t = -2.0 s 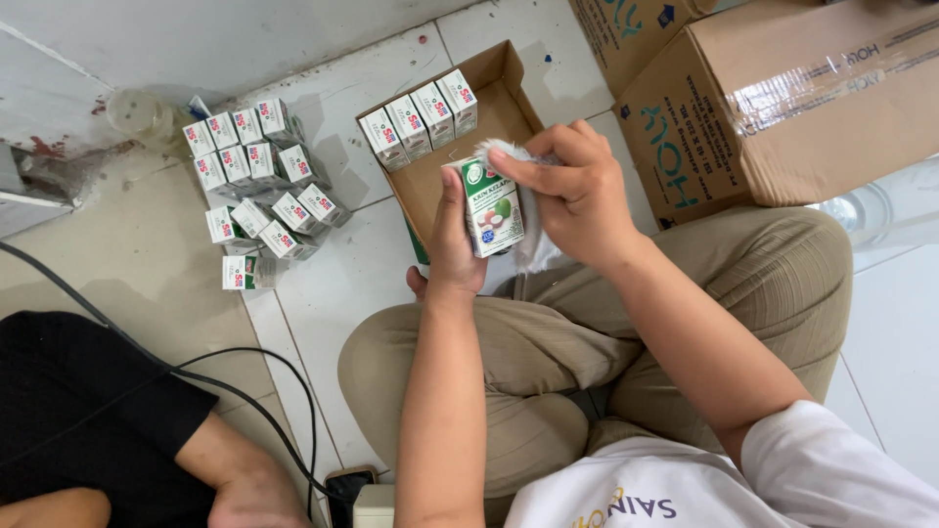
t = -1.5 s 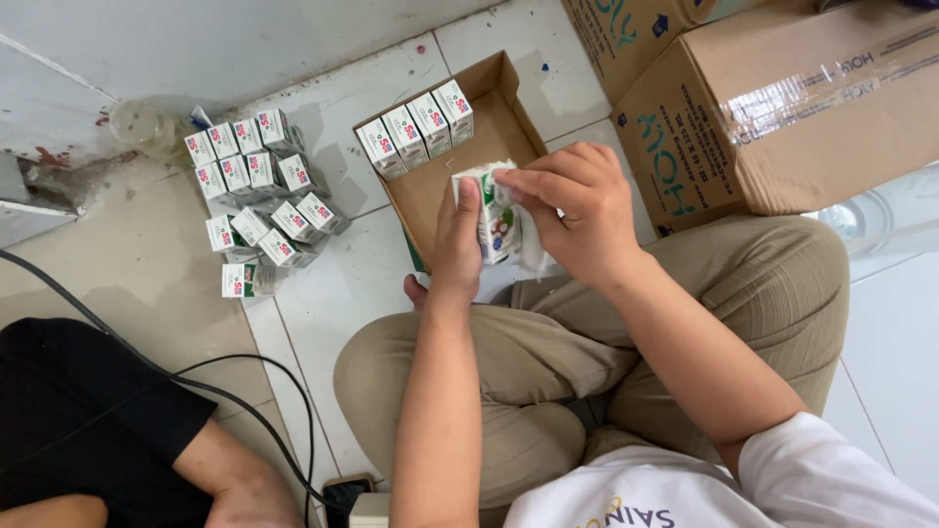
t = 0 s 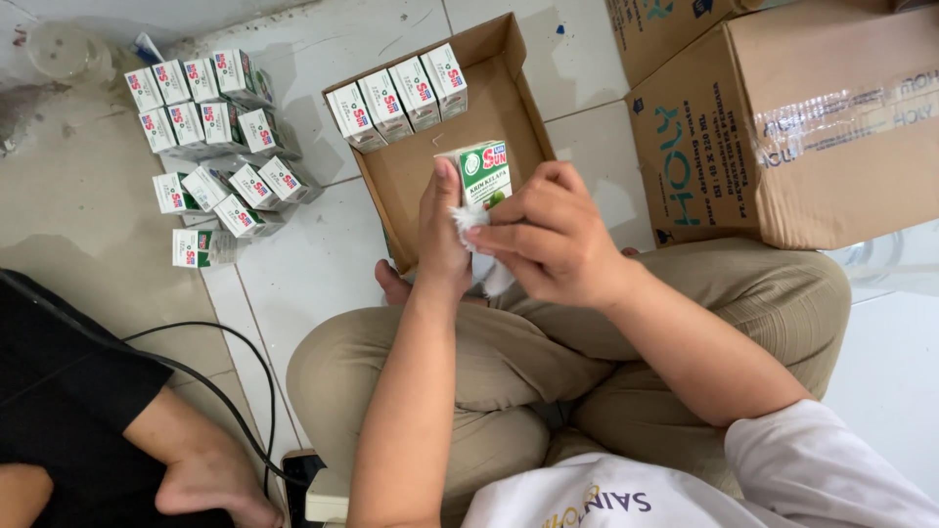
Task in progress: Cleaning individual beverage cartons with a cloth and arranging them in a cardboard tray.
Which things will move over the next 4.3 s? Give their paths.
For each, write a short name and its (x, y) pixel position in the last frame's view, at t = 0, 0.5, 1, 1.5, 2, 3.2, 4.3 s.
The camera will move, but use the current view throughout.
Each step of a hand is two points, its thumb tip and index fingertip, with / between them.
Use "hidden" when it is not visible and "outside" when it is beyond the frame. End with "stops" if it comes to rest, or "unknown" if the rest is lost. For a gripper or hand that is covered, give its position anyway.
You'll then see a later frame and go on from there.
green and white coconut drink carton: (481, 192) (466, 190) (500, 205) (451, 197) (422, 200) (420, 209) (469, 232)
white cleaning cloth: (484, 249) (490, 266) (515, 250) (461, 276) (440, 311) (480, 281) (513, 311)
left hand: (445, 160)/(488, 175) (412, 157)/(475, 161) (471, 166)/(510, 182) (402, 165)/(461, 155) (361, 179)/(427, 147) (357, 178)/(405, 146) (430, 201)/(481, 190)
right hand: (478, 237)/(473, 239) (492, 235)/(485, 236) (520, 201)/(511, 199) (458, 217)/(451, 218) (423, 279)/(403, 247) (481, 267)/(456, 231) (507, 279)/(482, 229)

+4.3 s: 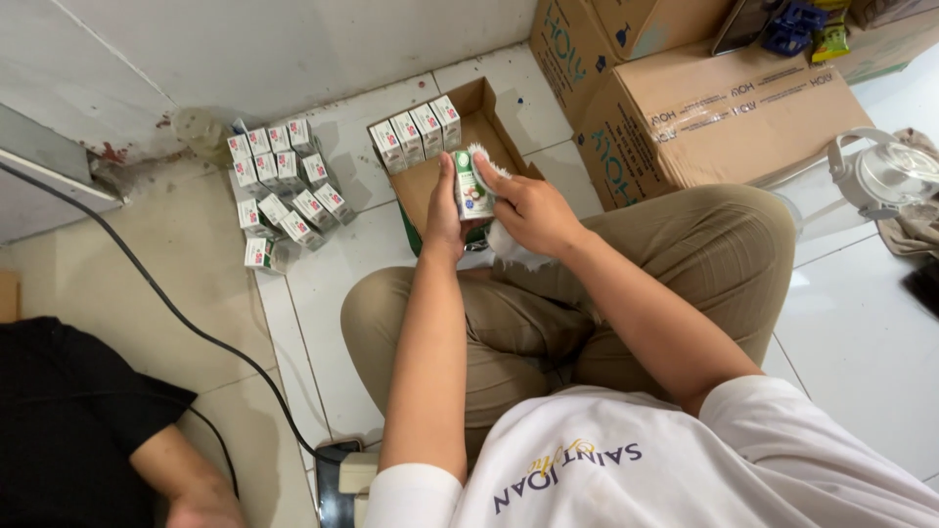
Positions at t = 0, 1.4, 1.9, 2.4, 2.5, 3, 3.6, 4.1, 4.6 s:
green and white coconut drink carton: (472, 185) (431, 208) (445, 185) (443, 193) (449, 192) (453, 187) (450, 189) (447, 181) (453, 190)
white cleaning cloth: (508, 227) (496, 243) (497, 234) (481, 208) (499, 205) (485, 195) (482, 211) (475, 219) (483, 203)
left hand: (446, 151)/(478, 163) (399, 184)/(437, 189) (422, 162)/(410, 164) (417, 179)/(428, 176) (421, 176)/(437, 170) (429, 170)/(446, 169) (426, 162)/(433, 168) (418, 163)/(438, 159) (437, 167)/(451, 167)
right hand: (501, 199)/(481, 170) (482, 228)/(481, 232) (491, 219)/(472, 217) (478, 212)/(462, 183) (493, 191)/(475, 154) (487, 195)/(470, 170) (484, 215)/(458, 192) (484, 220)/(455, 202) (485, 201)/(473, 207)

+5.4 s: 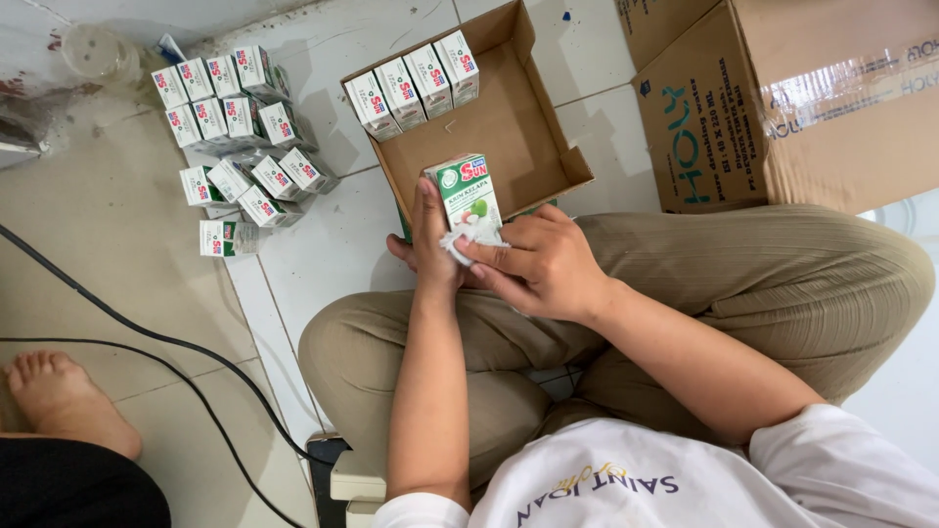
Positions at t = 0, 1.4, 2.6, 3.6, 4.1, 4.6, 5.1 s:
white cleaning cloth: (472, 242) (519, 209) (486, 217) (515, 213) (505, 212) (511, 211) (511, 235)
left hand: (437, 174)/(471, 157) (433, 186)/(471, 166) (445, 185)/(478, 164) (439, 182)/(464, 173) (428, 187)/(463, 175) (442, 186)/(473, 166) (412, 181)/(447, 172)
right hand: (477, 268)/(461, 248) (512, 213)/(504, 196) (487, 239)/(470, 216) (521, 215)/(491, 193) (517, 220)/(483, 206) (526, 215)/(481, 209) (524, 235)/(483, 233)

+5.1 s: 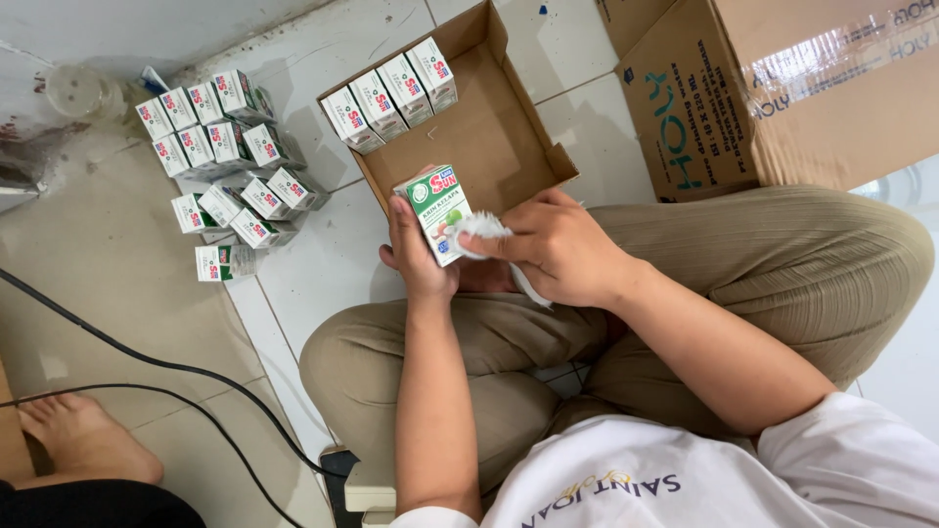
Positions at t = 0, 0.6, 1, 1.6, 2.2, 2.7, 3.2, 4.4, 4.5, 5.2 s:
green and white coconut drink carton: (442, 213) (452, 210) (452, 202) (454, 212) (460, 220) (471, 216) (469, 216) (471, 222) stops
white cleaning cloth: (496, 242) (490, 237) (529, 245) (516, 225) (505, 195) (512, 181) (504, 166) (527, 195) (528, 195) (503, 199)
left hand: (391, 197)/(427, 185) (401, 190)/(439, 185) (410, 189)/(422, 165) (416, 194)/(431, 170) (419, 193)/(443, 178) (431, 184)/(451, 178) (431, 180)/(453, 172) (437, 198)/(464, 194) stops
right hand: (509, 241)/(467, 243) (508, 236)/(463, 243) (531, 194)/(496, 167) (505, 198)/(486, 157) (517, 199)/(484, 188) (522, 189)/(494, 172) (516, 187)/(499, 174) (498, 190)/(507, 190) (501, 187)/(512, 186) (507, 214)/(504, 223)

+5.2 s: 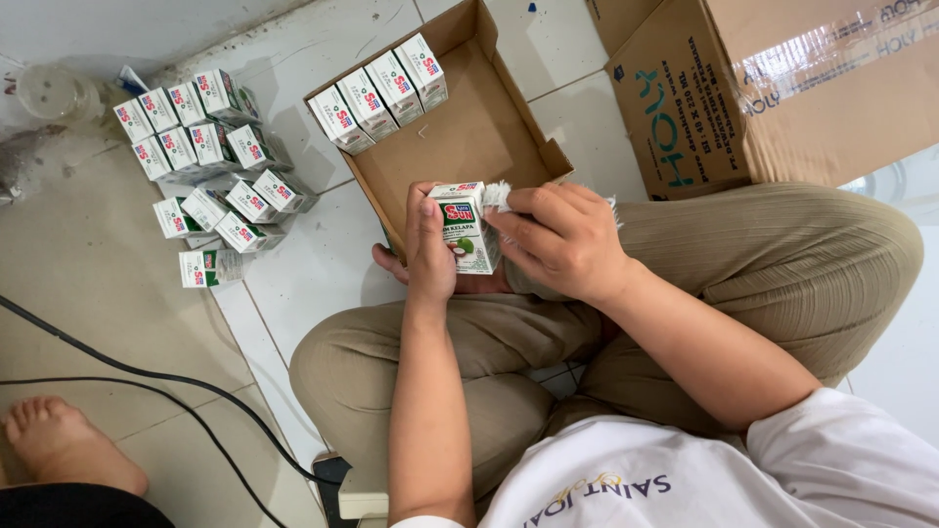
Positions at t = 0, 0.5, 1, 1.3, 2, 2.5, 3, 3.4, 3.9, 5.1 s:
green and white coconut drink carton: (464, 227) (457, 229) (463, 228) (464, 229) (459, 244) (460, 258) (464, 193) (433, 195) (447, 200) (448, 210)
white cleaning cloth: (499, 201) (490, 209) (501, 199) (505, 220) (501, 237) (537, 331) (533, 230) (494, 230) (504, 233) (502, 225)
left hand: (427, 203)/(454, 199) (419, 199)/(446, 189) (428, 207)/(459, 198) (431, 205)/(452, 190) (423, 214)/(454, 207) (407, 236)/(449, 231) (406, 154)/(481, 173) (379, 169)/(428, 167) (395, 173)/(440, 184) (413, 176)/(445, 172)
right hand: (503, 216)/(500, 226) (497, 225)/(483, 226) (503, 214)/(498, 211) (494, 225)/(490, 222) (476, 241)/(484, 206) (463, 258)/(478, 250) (481, 132)/(468, 118) (449, 172)/(454, 161) (457, 176)/(455, 173) (460, 186)/(439, 165)

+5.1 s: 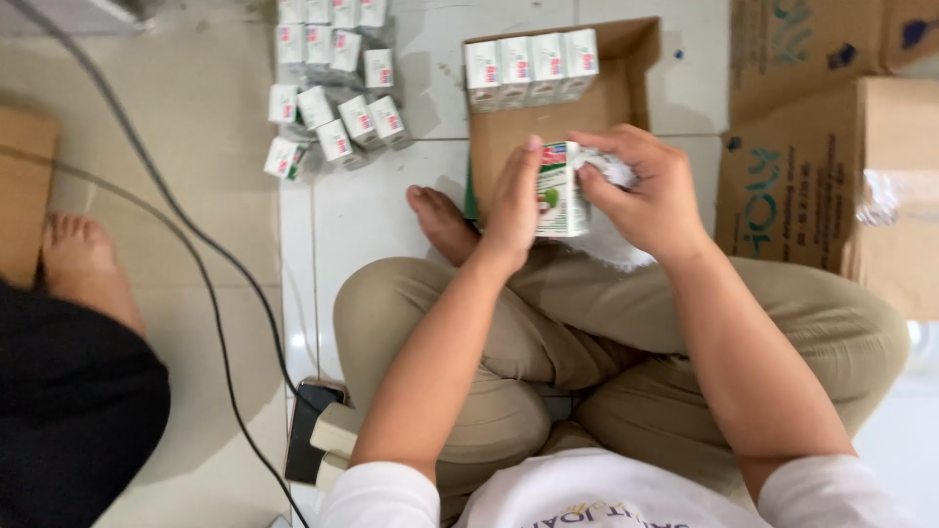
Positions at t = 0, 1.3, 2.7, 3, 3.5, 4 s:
green and white coconut drink carton: (558, 188) (545, 185) (533, 158) (542, 171) (534, 161) (528, 150)
white cleaning cloth: (606, 220) (591, 174) (582, 227) (588, 229) (574, 232) (586, 228)
left hand: (548, 141)/(566, 154) (524, 128)/(554, 140) (502, 109)/(535, 108) (508, 118)/(557, 144) (502, 105)/(541, 125) (482, 98)/(532, 125)
right hand: (582, 170)/(574, 142) (600, 168)/(569, 166) (561, 202)/(555, 183) (569, 176)/(566, 162) (552, 197)/(548, 187) (558, 184)/(555, 171)

